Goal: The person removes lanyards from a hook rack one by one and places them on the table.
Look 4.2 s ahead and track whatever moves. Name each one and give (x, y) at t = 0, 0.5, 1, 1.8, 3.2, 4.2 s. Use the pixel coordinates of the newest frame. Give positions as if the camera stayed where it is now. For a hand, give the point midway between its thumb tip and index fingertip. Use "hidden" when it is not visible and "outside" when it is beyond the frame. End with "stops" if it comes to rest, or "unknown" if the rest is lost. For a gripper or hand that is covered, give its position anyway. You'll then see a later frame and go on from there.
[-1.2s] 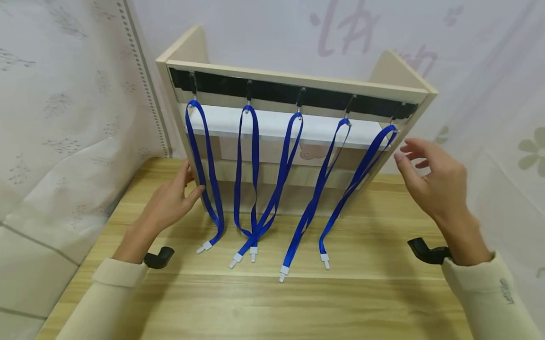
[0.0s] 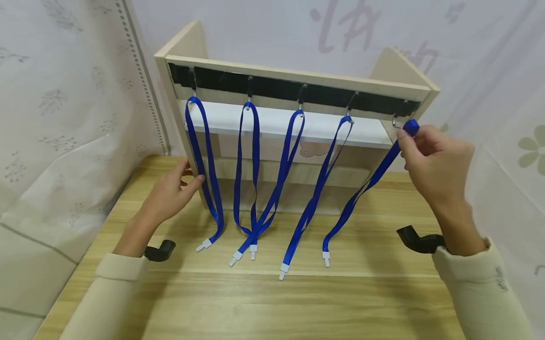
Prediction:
blue lanyard: (370, 181) (392, 179) (427, 167) (454, 177) (392, 205) (381, 231)
left hand: (195, 167) (181, 141) (184, 148) stops
right hand: (399, 135) (438, 125) (495, 100) (521, 124) (423, 177) (377, 229)

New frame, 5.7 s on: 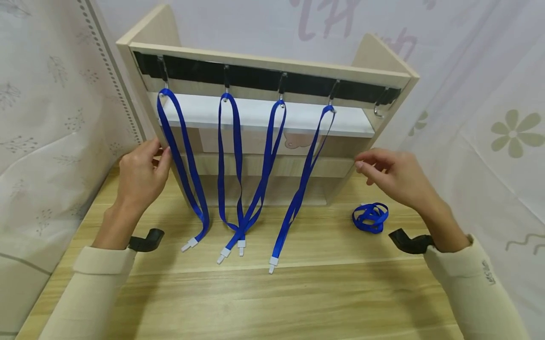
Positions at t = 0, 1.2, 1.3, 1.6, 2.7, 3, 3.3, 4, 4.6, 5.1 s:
blue lanyard: (302, 185) (313, 185) (328, 176) (353, 162) (362, 206) (355, 212) (342, 215) (324, 221) (324, 225) (321, 221)
right hand: (351, 166) (343, 121) (359, 114) (392, 103) (383, 167) (366, 170) (342, 170) (319, 215) (335, 227) (328, 222)

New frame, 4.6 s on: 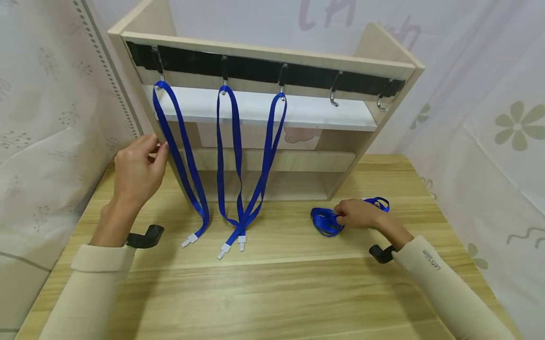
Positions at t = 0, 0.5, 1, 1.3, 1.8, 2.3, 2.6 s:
right hand: (336, 222) (329, 217) (329, 195) (324, 184) (295, 143) (273, 106) (282, 108)

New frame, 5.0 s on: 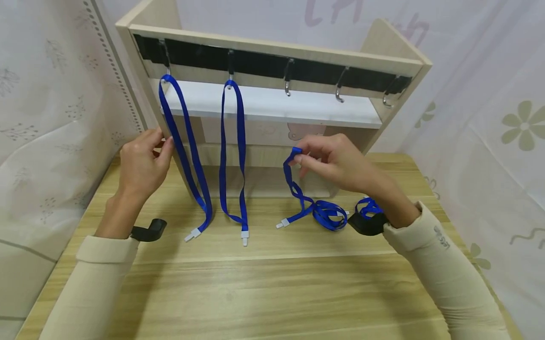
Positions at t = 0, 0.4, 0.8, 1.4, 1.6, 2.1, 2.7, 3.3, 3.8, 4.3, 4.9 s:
blue lanyard: (295, 189) (279, 197) (281, 201) (283, 213) (288, 213) (288, 212) (282, 214) stops
right hand: (291, 161) (282, 176) (282, 190) (298, 201) (303, 193) (291, 192) (284, 219) (281, 206) (272, 174) (232, 117) (220, 95)

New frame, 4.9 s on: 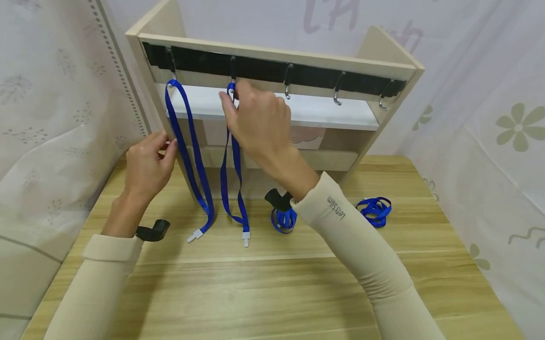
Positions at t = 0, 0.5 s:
blue lanyard: (232, 162) (254, 162)
right hand: (223, 99) (254, 99)

